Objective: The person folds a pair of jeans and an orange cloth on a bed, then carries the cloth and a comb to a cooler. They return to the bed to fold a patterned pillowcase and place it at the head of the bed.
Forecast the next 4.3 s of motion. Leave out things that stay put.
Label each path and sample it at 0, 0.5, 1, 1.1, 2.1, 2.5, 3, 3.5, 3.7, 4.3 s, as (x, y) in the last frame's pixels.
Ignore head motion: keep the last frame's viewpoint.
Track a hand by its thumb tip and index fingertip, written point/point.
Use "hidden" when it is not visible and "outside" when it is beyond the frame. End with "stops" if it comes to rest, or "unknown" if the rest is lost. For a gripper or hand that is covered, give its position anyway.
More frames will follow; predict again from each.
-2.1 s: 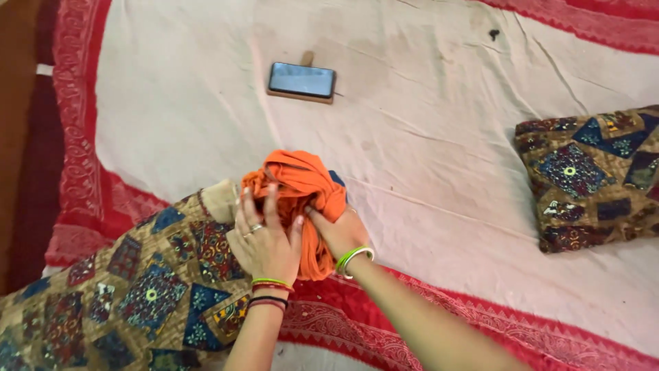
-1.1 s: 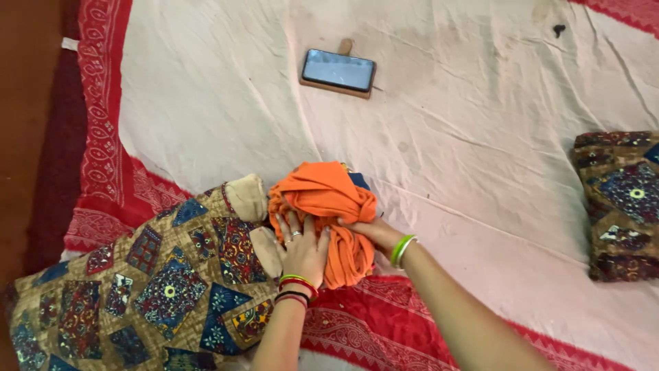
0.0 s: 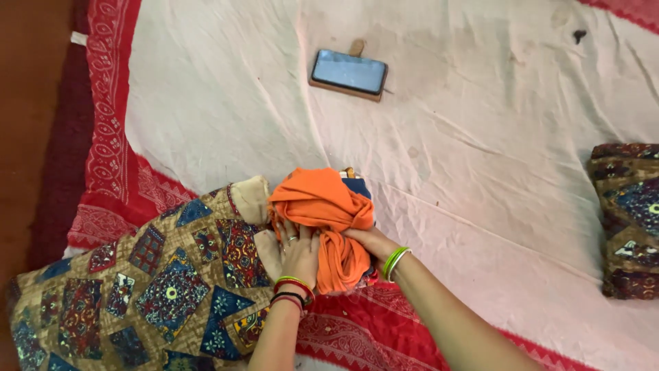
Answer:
orange cloth with folded clothes bundle: (323, 225) (323, 223) (332, 225) (334, 231) outside outside outside outside outside outside
left hand: (318, 237)/(307, 217) (317, 233)/(306, 214) (326, 248)/(323, 232) (328, 243)/(311, 218) outside unknown
right hand: (341, 228)/(335, 218) (340, 228)/(341, 215) (354, 231)/(341, 231) (360, 233)/(339, 234) outside outside outside outside outside outside

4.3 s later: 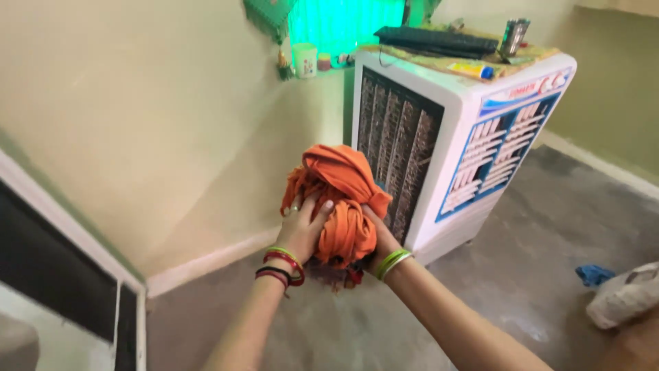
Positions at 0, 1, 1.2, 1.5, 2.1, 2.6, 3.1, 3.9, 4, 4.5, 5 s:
orange cloth with folded clothes bundle: (336, 210) (360, 65) (377, 35) (402, 12) outside (472, 14) (479, 18) (475, 11) (472, 6) outside outside
left hand: (326, 209)/(316, 191) (355, 84)/(368, 69) (379, 46)/(383, 31) (407, 18)/(410, 11) outside (478, 34)/(497, 19) (481, 37)/(501, 30) (483, 38)/(499, 33) (484, 30)/(499, 26) (485, 3)/(489, 0) (467, 30)/(471, 25)
right hand: (364, 202)/(341, 204) (388, 76)/(376, 80) (405, 46)/(392, 50) (432, 25)/(418, 28) outside (493, 19)/(476, 29) (501, 32)/(517, 42) (482, 34)/(489, 14) (482, 31)/(488, 8) (480, 21)/(491, 3) (464, 43)/(478, 24)

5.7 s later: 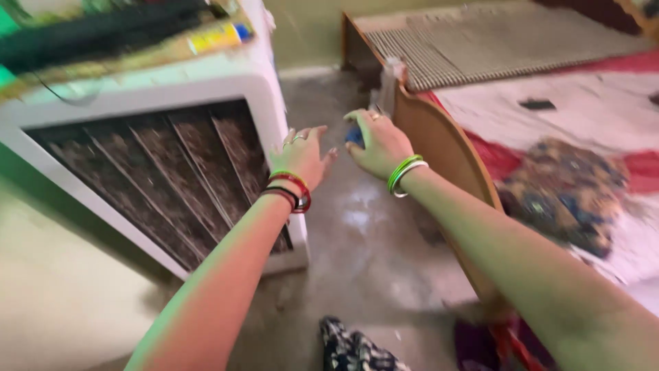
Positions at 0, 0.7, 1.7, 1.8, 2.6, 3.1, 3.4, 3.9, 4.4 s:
left hand: (335, 154)/(324, 129) (533, 251)/(512, 217) (587, 195)/(570, 172) (591, 193)/(573, 172) outside outside outside outside outside
right hand: (349, 149)/(349, 120) (560, 249)/(560, 219) (631, 192)/(626, 168) (637, 189)/(634, 165) outside outside outside outside outside

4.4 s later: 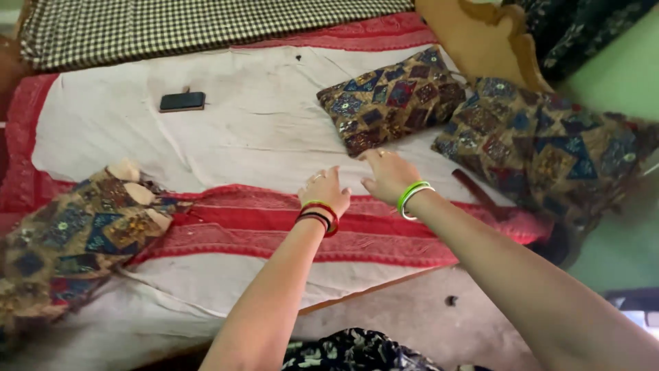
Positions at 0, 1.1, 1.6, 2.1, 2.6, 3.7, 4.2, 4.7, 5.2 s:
patterned pillow: (391, 101) (391, 101) (391, 101) (391, 101) (391, 101) (419, 38) outside outside outside
left hand: (347, 188)/(333, 165) (451, 130)/(435, 113) (462, 106)/(443, 92) (429, 87)/(412, 74) (394, 90)/(378, 78) (413, 89)/(390, 57) (414, 45)/(409, 27) (427, 74)/(418, 54) (436, 81)/(425, 60)
right hand: (361, 179)/(362, 157) (474, 113)/(471, 99) (477, 88)/(472, 72) (450, 70)/(445, 58) (406, 67)/(400, 56) (402, 48)/(403, 43) (426, 14)/(444, 10) (425, 52)/(423, 39) (440, 73)/(442, 56)

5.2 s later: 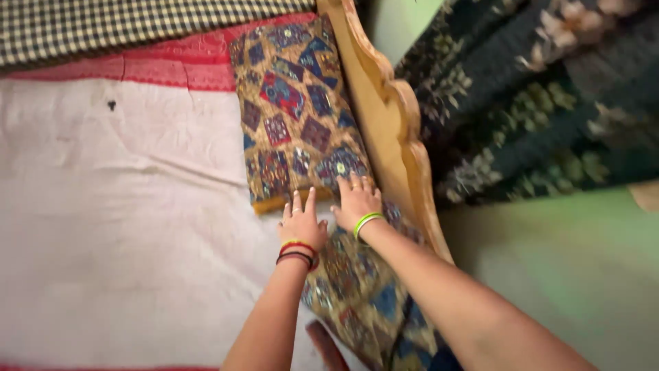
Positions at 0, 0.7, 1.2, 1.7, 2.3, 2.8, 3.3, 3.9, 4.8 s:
patterned pillow: (379, 299) (379, 299) (396, 297) (363, 311) (162, 348) (174, 333) stops
brown comb: (328, 348) (328, 348) (328, 348) (328, 348) (328, 348) (328, 348) (328, 348) (328, 348) (300, 158)
left hand: (326, 224)/(311, 188) (341, 283)/(319, 250) (345, 291)/(304, 276) (268, 271)/(260, 273) (129, 319)/(93, 314) (283, 320)/(263, 290) (305, 326)/(296, 296) (298, 327)/(298, 300) (251, 284)/(235, 269)
right hand: (332, 210)/(342, 177) (349, 277)/(384, 230) (350, 298)/(395, 244) (305, 328)/(329, 296) (175, 318)/(207, 265) (293, 323)/(313, 291) (323, 324)/(337, 300) (323, 356)/(318, 319) (319, 183)/(324, 179)

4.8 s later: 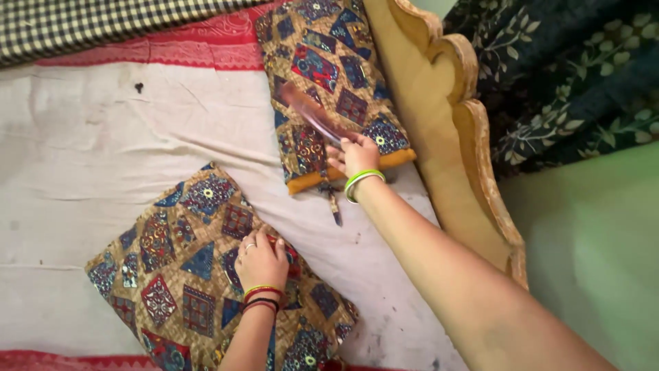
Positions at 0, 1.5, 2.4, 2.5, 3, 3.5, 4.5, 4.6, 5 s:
patterned pillow: (216, 283) (216, 316) (373, 276) (375, 282) (376, 242) stops
brown comb: (317, 117) (292, 106) (292, 106) (292, 106) (292, 106) (292, 106) (271, 142) (275, 150) (249, 229)
left hand: (280, 241)/(263, 228) (181, 334)/outside (372, 303)/(346, 290) (388, 308)/(371, 283) (327, 231)/(306, 207) (272, 138)/(268, 111) (257, 149)/(253, 132) (251, 153)/(248, 146) (202, 275)/(192, 271)
right hand: (343, 138)/(348, 134) (242, 303)/(268, 268) (435, 289)/(448, 249) (417, 314)/(417, 267) (353, 229)/(359, 202) (279, 120)/(282, 88) (272, 146)/(264, 125) (275, 163)/(267, 142) (283, 278)/(292, 261)

